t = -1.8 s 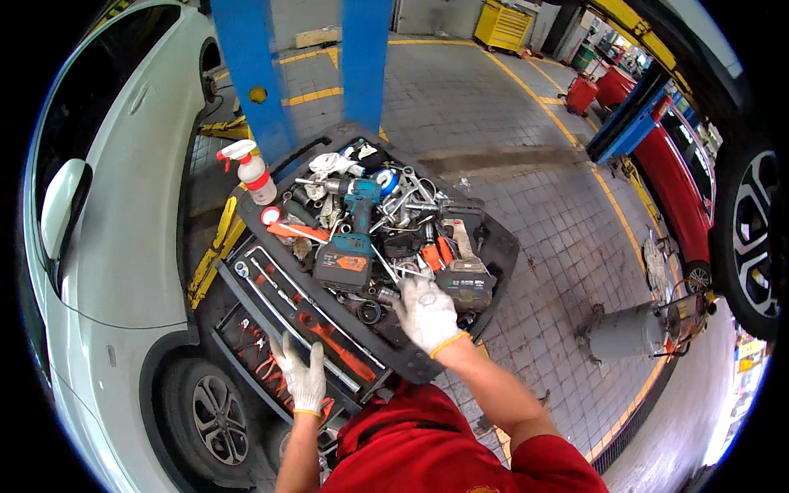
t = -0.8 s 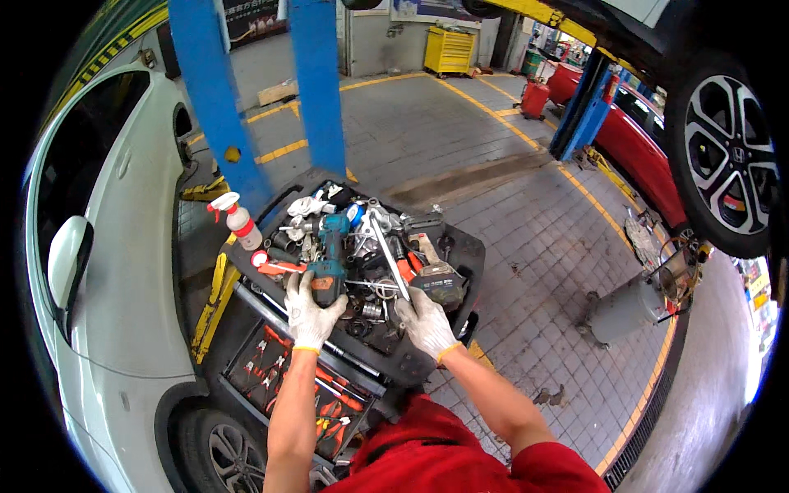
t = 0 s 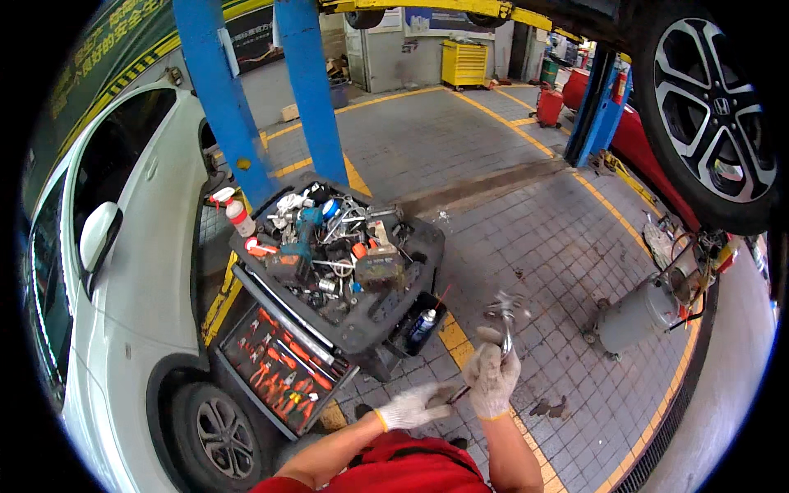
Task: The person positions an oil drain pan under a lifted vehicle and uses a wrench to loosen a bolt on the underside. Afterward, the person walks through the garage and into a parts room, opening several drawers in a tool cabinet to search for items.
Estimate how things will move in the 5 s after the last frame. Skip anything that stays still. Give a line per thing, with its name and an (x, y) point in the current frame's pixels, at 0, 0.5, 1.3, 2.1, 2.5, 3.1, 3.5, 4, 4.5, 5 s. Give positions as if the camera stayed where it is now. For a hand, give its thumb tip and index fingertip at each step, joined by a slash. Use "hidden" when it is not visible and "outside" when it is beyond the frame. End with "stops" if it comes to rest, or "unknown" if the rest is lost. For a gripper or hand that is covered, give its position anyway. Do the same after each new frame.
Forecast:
three-jaw oil filter wrench with chrome handle: (503, 345) (563, 391) (486, 360) (516, 377) (582, 426) (634, 430) (684, 373) (723, 292) (742, 238) (753, 219)
left hand: (446, 409)/(446, 387) (484, 413)/(469, 404) (416, 381)/(406, 374) (451, 390)/(438, 383) (530, 425)/(521, 416) (609, 413)/(602, 403) (658, 353)/(658, 342) (706, 289)/(707, 283) (740, 251)/(740, 246) (758, 241)/(761, 235)
right hand: (490, 345)/(482, 331) (611, 368)/(581, 363) (547, 316)/(519, 323) (586, 338)/(562, 343) (637, 411)/(622, 402) (674, 435)/(661, 421) (713, 376)/(706, 363) (735, 287)/(739, 275) (752, 226)/(751, 218) (759, 195)/(751, 184)

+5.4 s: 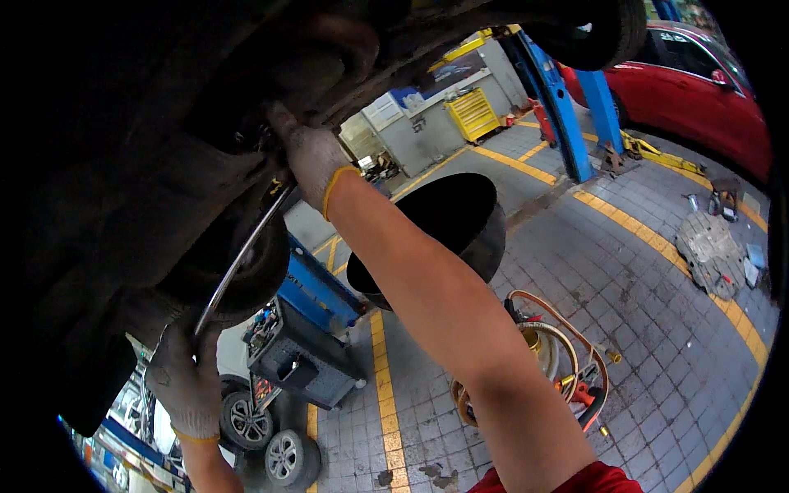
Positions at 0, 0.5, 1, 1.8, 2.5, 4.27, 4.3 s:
three-jaw oil filter wrench with chrome handle: (253, 240) (226, 242) (237, 226) (251, 226) (353, 237) (235, 220) (234, 222)
left hand: (207, 329)/(191, 319) (178, 325)/(152, 293) (194, 321)/(172, 303) (223, 312)/(208, 301) (294, 329)/(281, 321) (169, 291)/(147, 257) (172, 300)/(150, 268)
right hand: (271, 120)/(271, 130) (252, 134)/(257, 122) (264, 99)/(253, 108) (261, 101)/(266, 113) (356, 142)/(381, 118) (255, 106)/(247, 122) (252, 106)/(244, 123)

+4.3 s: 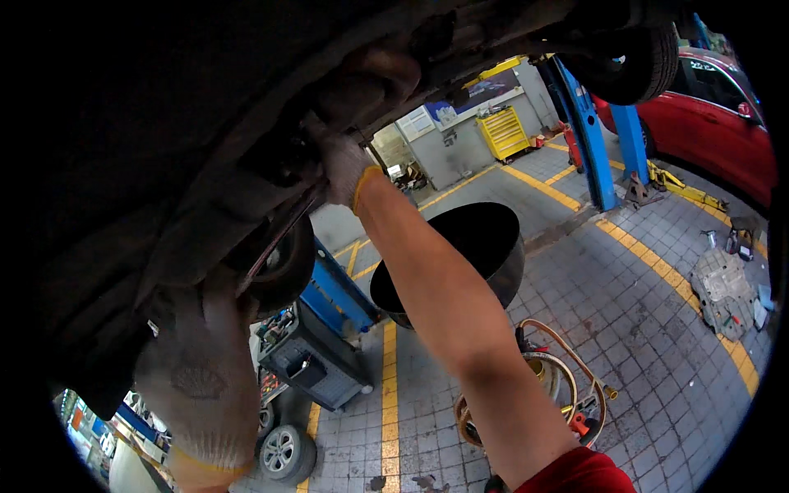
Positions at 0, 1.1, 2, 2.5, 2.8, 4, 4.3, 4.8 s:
three-jaw oil filter wrench with chrome handle: (284, 232) (288, 226) (306, 226) (310, 227) (301, 224) (309, 226) (345, 239) (490, 452)
left hand: (224, 304)/(205, 275) (237, 301)/(220, 261) (271, 299)/(259, 290) (286, 290)/(272, 280) (253, 311)/(231, 290) (282, 293)/(272, 280) (309, 313)/(302, 299) (459, 492)/outside
right hand: (305, 117)/(295, 129) (305, 127)/(295, 126) (289, 137)/(314, 120) (294, 138)/(325, 108) (307, 126)/(313, 120) (286, 145)/(320, 118) (330, 162)/(366, 141) (526, 435)/(540, 365)

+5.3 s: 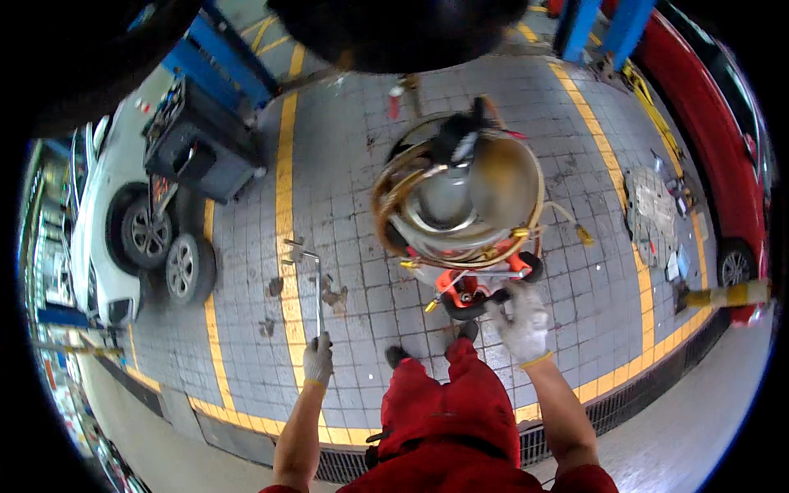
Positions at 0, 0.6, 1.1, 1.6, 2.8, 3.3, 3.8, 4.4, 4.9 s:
three-jaw oil filter wrench with chrome handle: (318, 286) (349, 330) (341, 302) stops
wheeled oil drain tank with black pan: (456, 191) (500, 201) (496, 194) (463, 187) (473, 204) (484, 200) (494, 202) stops
left hand: (324, 333)/(330, 346) (349, 351)/(350, 351) (395, 350)/(394, 354) (438, 295)/(456, 293) (505, 308)/(504, 315) (537, 291)/(543, 298) (541, 290)/(549, 296) (541, 294)/(548, 297) (543, 298)/(549, 304)
right hand: (495, 305)/(507, 285) (542, 275)/(550, 263) (532, 274)/(544, 265) (536, 262)/(538, 262) (558, 266)/(554, 256) (576, 250)/(569, 236) (579, 228)/(571, 232) (594, 220)/(577, 232) (600, 225)/(579, 236)

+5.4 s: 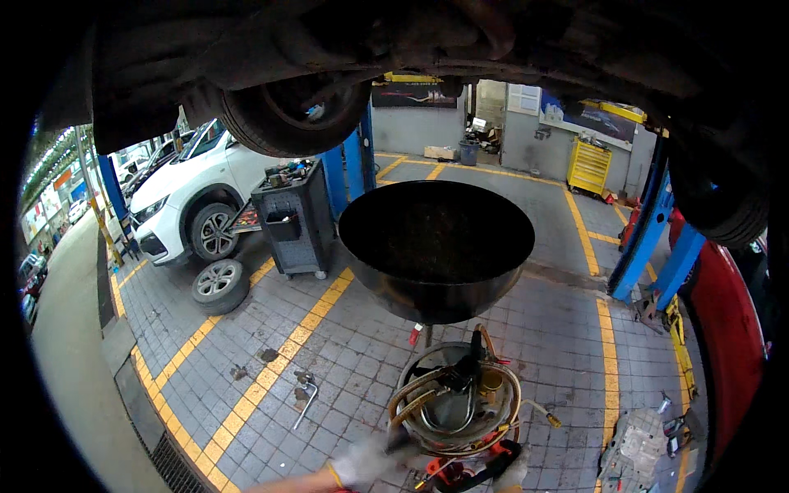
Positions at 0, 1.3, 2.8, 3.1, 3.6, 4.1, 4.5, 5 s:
left hand: (411, 448)/(408, 440) (377, 2)/outside (381, 31)/(361, 1) (420, 203)/(410, 170) (388, 486)/(382, 481) outside outside outside
right hand: (529, 444)/(509, 444) (525, 447)/(502, 443) (524, 450)/(503, 444) (531, 448)/(509, 443) (533, 457)/(515, 455) outside outside unknown

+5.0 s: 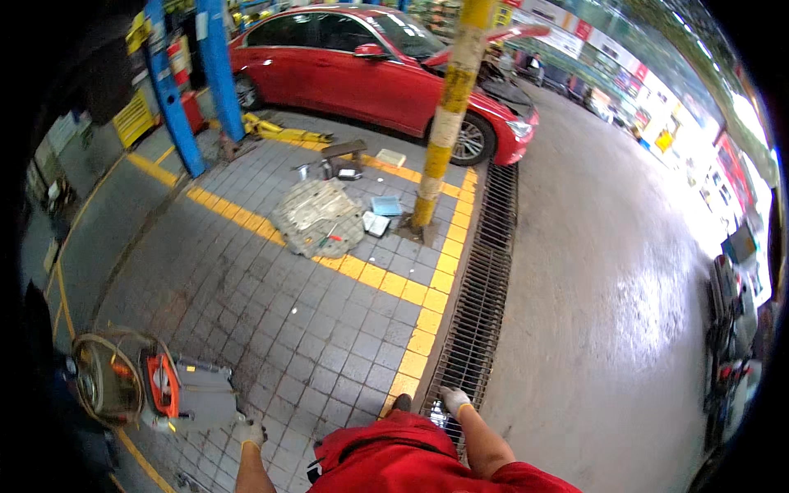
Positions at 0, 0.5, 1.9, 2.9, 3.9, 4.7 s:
left hand: (257, 416)/(261, 423) (383, 338)/(371, 341) (540, 233)/(533, 237) (613, 190)/(609, 191) (648, 183)/(647, 183) (653, 177)/(649, 177)
right hand: (439, 387)/(441, 391) (494, 411)/(495, 412) (609, 238)/(606, 239) (642, 218)/(640, 221) (658, 221)/(657, 223) (669, 208)/(669, 210)

